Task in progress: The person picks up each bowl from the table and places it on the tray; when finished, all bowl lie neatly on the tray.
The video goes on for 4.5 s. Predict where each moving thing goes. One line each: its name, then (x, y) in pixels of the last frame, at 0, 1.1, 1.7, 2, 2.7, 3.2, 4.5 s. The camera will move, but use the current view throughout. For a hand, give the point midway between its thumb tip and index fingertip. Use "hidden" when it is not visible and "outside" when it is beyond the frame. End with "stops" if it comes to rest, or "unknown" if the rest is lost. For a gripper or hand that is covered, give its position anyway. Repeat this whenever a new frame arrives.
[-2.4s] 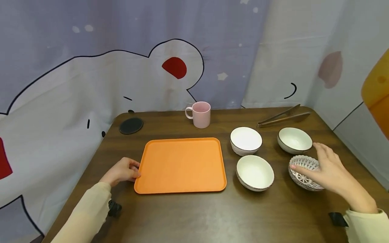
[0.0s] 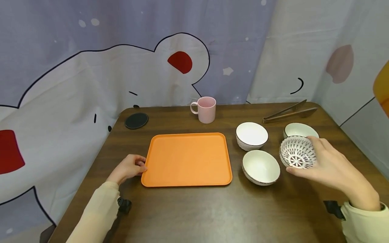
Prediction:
black-and-white patterned bowl: (298, 153) (254, 147) (231, 146) (222, 146) (202, 147) (189, 144) (166, 140)
right hand: (294, 153) (250, 145) (227, 145) (219, 146) (200, 146) (188, 145) (166, 140)

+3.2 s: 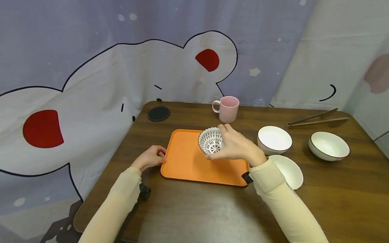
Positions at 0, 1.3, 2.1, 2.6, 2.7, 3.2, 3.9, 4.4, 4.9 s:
black-and-white patterned bowl: (211, 141) (189, 136) (185, 134) (185, 132) stops
right hand: (210, 142) (188, 135) (184, 133) (184, 130) (184, 128) (185, 117) (195, 119) (199, 116) (204, 118)

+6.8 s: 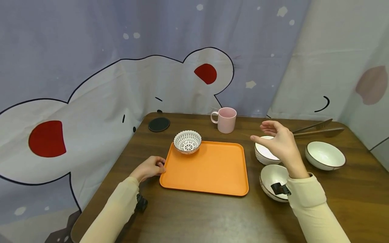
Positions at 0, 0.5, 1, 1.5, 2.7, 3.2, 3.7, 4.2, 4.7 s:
pale green bowl with dark rim: (325, 156) (325, 156) (325, 156) (325, 156) (325, 156) (323, 154) (323, 154) (325, 150) (317, 144)
right hand: (254, 130) (267, 133) (280, 133) (293, 135) (320, 147) (321, 154) (322, 153) (324, 150) (315, 144)

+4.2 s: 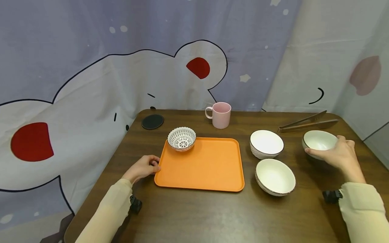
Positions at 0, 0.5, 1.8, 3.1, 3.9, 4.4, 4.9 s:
pale green bowl with dark rim: (320, 144) (312, 139) (272, 130) (232, 129) (220, 134) (217, 138) (217, 139)
right hand: (319, 143) (310, 137) (271, 128) (231, 127) (219, 133) (215, 138) (215, 139)

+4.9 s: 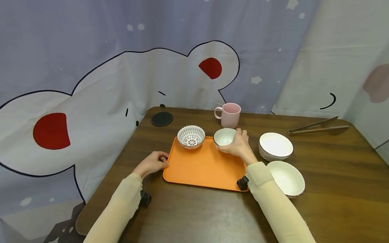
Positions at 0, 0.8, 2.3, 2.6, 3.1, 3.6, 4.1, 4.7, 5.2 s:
right hand: (224, 138) (230, 125) (241, 140) (245, 145) (254, 154) (268, 161) (279, 171) (278, 177) (276, 177)

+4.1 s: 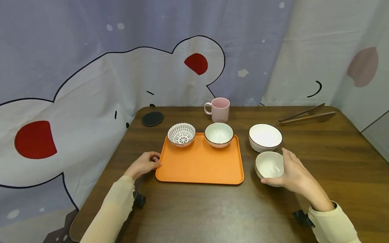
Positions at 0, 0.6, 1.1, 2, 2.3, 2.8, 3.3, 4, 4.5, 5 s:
cream bowl with thin dark rim: (273, 169) (272, 168) (270, 168) (258, 161) (251, 159) (237, 159) (226, 161) (210, 160) (201, 161) (190, 161)
right hand: (269, 162) (269, 168) (266, 169) (255, 162) (248, 160) (236, 160) (225, 162) (210, 160) (201, 161) (191, 160)

